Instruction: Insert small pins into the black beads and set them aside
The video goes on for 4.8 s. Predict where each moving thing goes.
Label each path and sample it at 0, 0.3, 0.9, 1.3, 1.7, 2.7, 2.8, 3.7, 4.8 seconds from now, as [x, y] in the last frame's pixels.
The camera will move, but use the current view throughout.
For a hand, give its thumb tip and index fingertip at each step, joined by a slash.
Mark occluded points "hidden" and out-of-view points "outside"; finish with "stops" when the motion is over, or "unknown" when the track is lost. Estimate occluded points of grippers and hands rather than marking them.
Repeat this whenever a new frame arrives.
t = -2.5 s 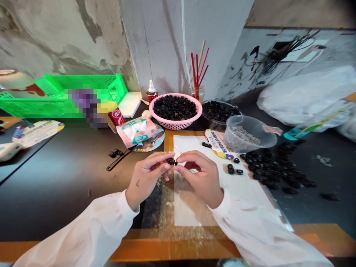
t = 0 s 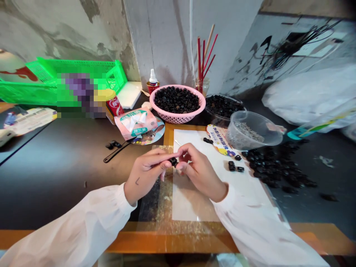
small black plastic bead: [174, 161] [175, 167] [181, 174] [182, 178] [182, 176] [175, 172] [176, 172] [174, 167] [174, 167]
left hand: [172, 162]/[179, 153] [174, 169]/[180, 159] [183, 196]/[181, 172] [184, 189]/[180, 175] [185, 193]/[179, 175] [177, 178]/[175, 169] [177, 178]/[175, 169] [173, 167]/[175, 167] [174, 168]/[182, 159]
right hand: [172, 162]/[177, 159] [172, 175]/[173, 173] [172, 184]/[184, 183] [173, 182]/[188, 188] [175, 186]/[182, 184] [175, 177]/[179, 181] [175, 177]/[177, 180] [175, 170]/[173, 176] [175, 171]/[175, 180]

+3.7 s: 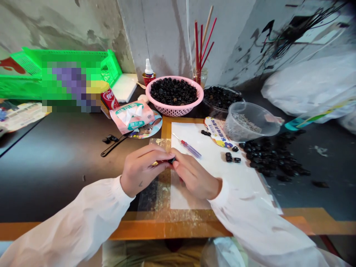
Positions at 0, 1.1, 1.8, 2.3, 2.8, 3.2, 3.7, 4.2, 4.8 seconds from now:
small black plastic bead: [171, 159] [170, 159] [171, 159] [171, 160] [169, 159] [169, 157] [150, 134] stops
small screwdriver with red and purple handle: [187, 145] [187, 145] [187, 145] [187, 145] [187, 145] [187, 145] [186, 134] [174, 145] [172, 142]
left hand: [170, 160]/[172, 159] [170, 160]/[179, 151] [170, 162]/[180, 154] [172, 162]/[180, 154] [169, 159]/[178, 152] [168, 155]/[174, 153] [152, 135]/[153, 133] [153, 133]/[158, 130] [153, 134]/[159, 130]
right hand: [172, 161]/[170, 168] [171, 162]/[172, 172] [174, 159]/[171, 170] [171, 161]/[168, 173] [171, 158]/[171, 170] [172, 158]/[172, 168] [187, 141]/[190, 139] [178, 150]/[170, 140] [182, 149]/[170, 141]

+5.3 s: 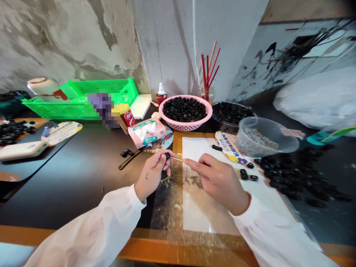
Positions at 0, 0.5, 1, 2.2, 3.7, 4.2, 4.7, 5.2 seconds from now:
small black plastic bead: [167, 156] [168, 158] [165, 156] [163, 154] [179, 172] [170, 152] [164, 149] [164, 151]
small screwdriver with red and purple handle: [185, 161] [186, 161] [186, 160] [176, 159] [201, 159] [198, 154] [186, 161] [185, 164]
left hand: [170, 154]/[174, 157] [171, 154]/[175, 158] [168, 150]/[173, 154] [165, 154]/[166, 152] [181, 181]/[182, 173] [171, 153]/[172, 150] [166, 149]/[164, 148] [170, 154]/[163, 151]
right hand: [201, 166]/[183, 161] [199, 164]/[184, 161] [195, 162]/[181, 159] [190, 167]/[177, 161] [181, 172]/[185, 181] [200, 155]/[207, 154] [187, 166]/[181, 154] [188, 167]/[178, 161]

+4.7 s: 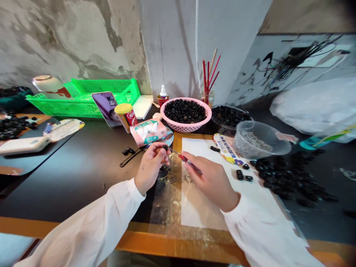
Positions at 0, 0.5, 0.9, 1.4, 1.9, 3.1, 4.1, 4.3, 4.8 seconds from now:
small black plastic bead: [165, 148] [165, 149] [162, 148] [162, 152] [164, 149] [158, 154] [157, 157] [158, 158] [157, 164]
small screwdriver with red and purple handle: [185, 159] [185, 162] [180, 162] [178, 165] [180, 163] [178, 164] [178, 169] [178, 170] [181, 168]
left hand: [167, 148]/[165, 147] [170, 152]/[164, 150] [167, 151]/[160, 148] [163, 152]/[163, 152] [162, 143]/[163, 148] [156, 138]/[158, 163] [156, 141]/[157, 165] [158, 141]/[157, 165] [166, 150]/[156, 171]
right hand: [187, 164]/[180, 153] [187, 165]/[178, 159] [183, 167]/[174, 160] [181, 167]/[172, 162] [182, 167]/[174, 163] [182, 169]/[174, 163] [182, 173]/[174, 166] [181, 173]/[174, 167] [185, 173]/[175, 168]

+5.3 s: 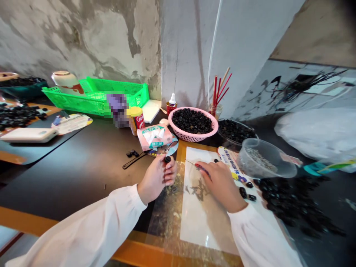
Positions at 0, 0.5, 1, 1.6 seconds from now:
small black plastic bead: [167, 159] [182, 171] [186, 178] [187, 179]
left hand: [168, 154]/[166, 168] [180, 167]/[180, 181] [185, 167]/[181, 189] [190, 182]/[186, 187]
right hand: [202, 170]/[196, 163] [188, 173]/[182, 166] [190, 181]/[187, 180] [189, 181]/[189, 186]

